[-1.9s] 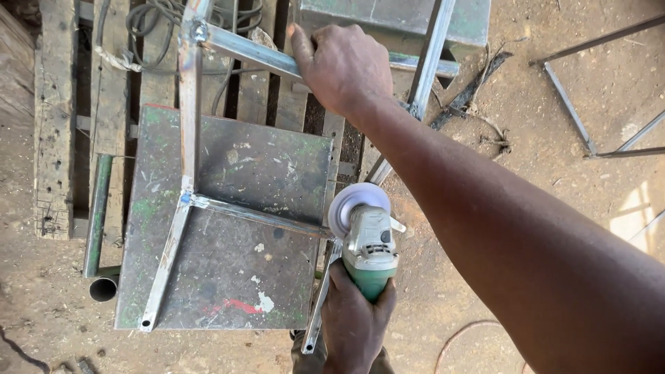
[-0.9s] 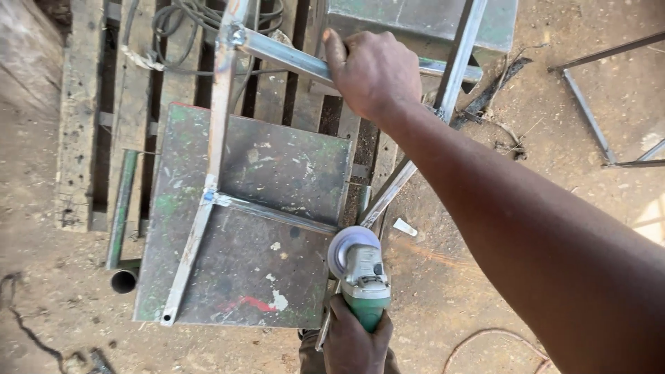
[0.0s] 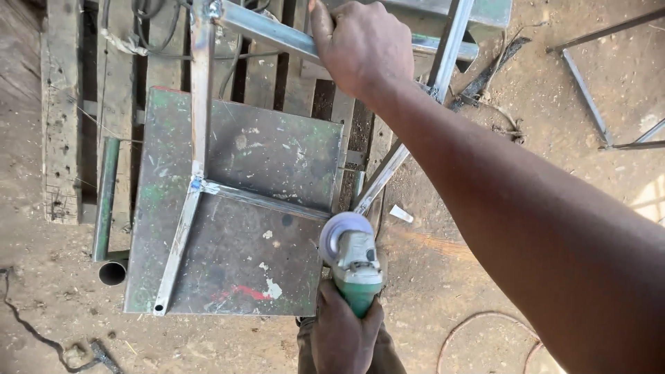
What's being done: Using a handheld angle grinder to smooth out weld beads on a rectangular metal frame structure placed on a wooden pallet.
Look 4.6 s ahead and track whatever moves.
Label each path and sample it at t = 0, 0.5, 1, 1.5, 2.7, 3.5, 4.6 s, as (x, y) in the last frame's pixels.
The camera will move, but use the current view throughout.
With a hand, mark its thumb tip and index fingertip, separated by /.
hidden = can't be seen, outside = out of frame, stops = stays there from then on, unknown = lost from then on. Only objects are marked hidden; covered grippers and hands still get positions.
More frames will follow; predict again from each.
green angle grinder: (356, 271) (360, 268) (365, 261) (359, 274) (342, 273) (358, 278) (355, 291)
left hand: (377, 301)/(338, 288) (379, 299)/(338, 282) (383, 294)/(344, 281) (382, 308)/(343, 297) (368, 299)/(326, 293) (388, 304)/(347, 293) (396, 315)/(354, 308)
right hand: (315, 4)/(329, 56) (314, 5)/(324, 45) (313, 5)/(324, 38) (310, 4)/(327, 57) (311, 6)/(322, 53) (412, 324)/(420, 295) (385, 357)/(376, 354)

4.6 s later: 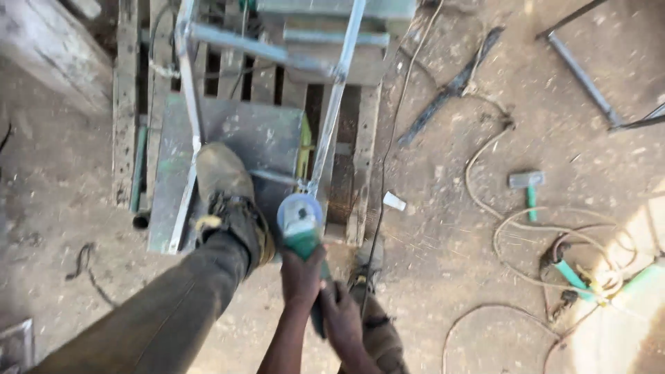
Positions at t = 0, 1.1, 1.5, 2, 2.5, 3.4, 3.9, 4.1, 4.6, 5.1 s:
green angle grinder: (301, 235) (311, 228) (315, 220) (304, 217) (302, 216) (306, 222) (312, 230) (307, 219) (313, 218) (312, 216)
left hand: (325, 249)/(301, 248) (330, 236)/(308, 235) (335, 233)/(312, 231) (322, 231)/(300, 229) (317, 230)/(294, 227) (317, 222)/(290, 236) (321, 238)/(304, 246) (319, 225)/(309, 238) stops
right hand: (324, 287)/(325, 292) (332, 280)/(326, 288) (334, 277)/(326, 285) (325, 271)/(319, 280) (329, 280)/(326, 280) (290, 245)/(308, 243) (337, 286)/(330, 296) (329, 270)/(320, 281) stops

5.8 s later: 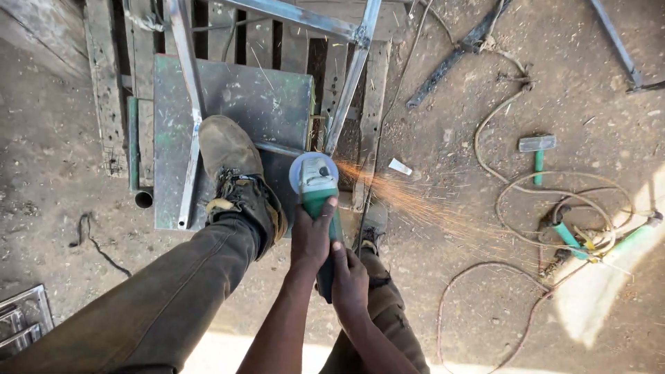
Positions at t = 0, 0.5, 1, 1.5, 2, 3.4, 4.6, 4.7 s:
green angle grinder: (318, 190) (320, 206) (327, 204) stops
left hand: (332, 201)/(319, 209) (339, 208)/(319, 217) stops
right hand: (336, 245)/(324, 255) (332, 251)/(324, 274) (341, 251)/(330, 269) (343, 250)/(335, 270) (342, 251)/(332, 269) stops

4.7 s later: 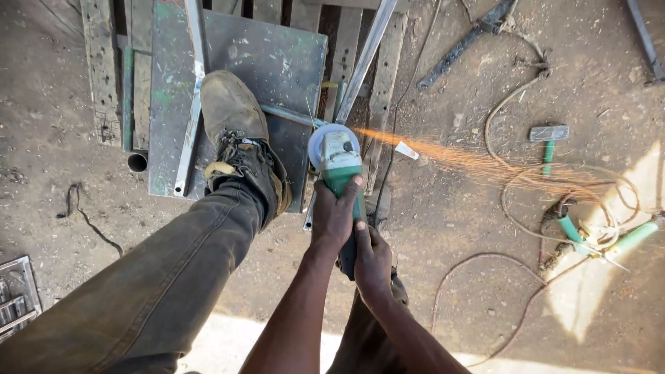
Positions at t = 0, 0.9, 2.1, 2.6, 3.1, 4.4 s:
green angle grinder: (341, 166) (339, 165) (341, 165) (342, 174) (348, 157) (380, 100)
left hand: (359, 172)/(332, 177) (356, 172)/(331, 177) (358, 174)/(335, 180) (360, 181)/(340, 192) (364, 166)/(338, 178) (404, 109)/(371, 121)
right hand: (360, 220)/(346, 236) (359, 221)/(347, 235) (360, 220)/(347, 242) (362, 228)/(346, 253) (364, 212)/(345, 240) (396, 171)/(382, 189)

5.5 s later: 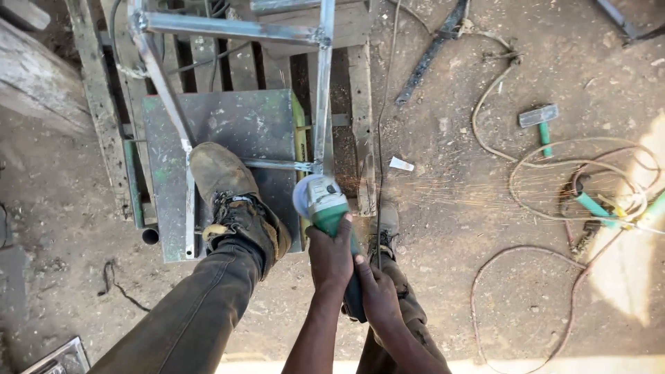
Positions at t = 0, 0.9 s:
green angle grinder: (328, 208) (369, 131)
left hand: (346, 214)/(327, 226) (394, 169)/(369, 169)
right hand: (357, 256)/(344, 270) (391, 187)/(347, 205)

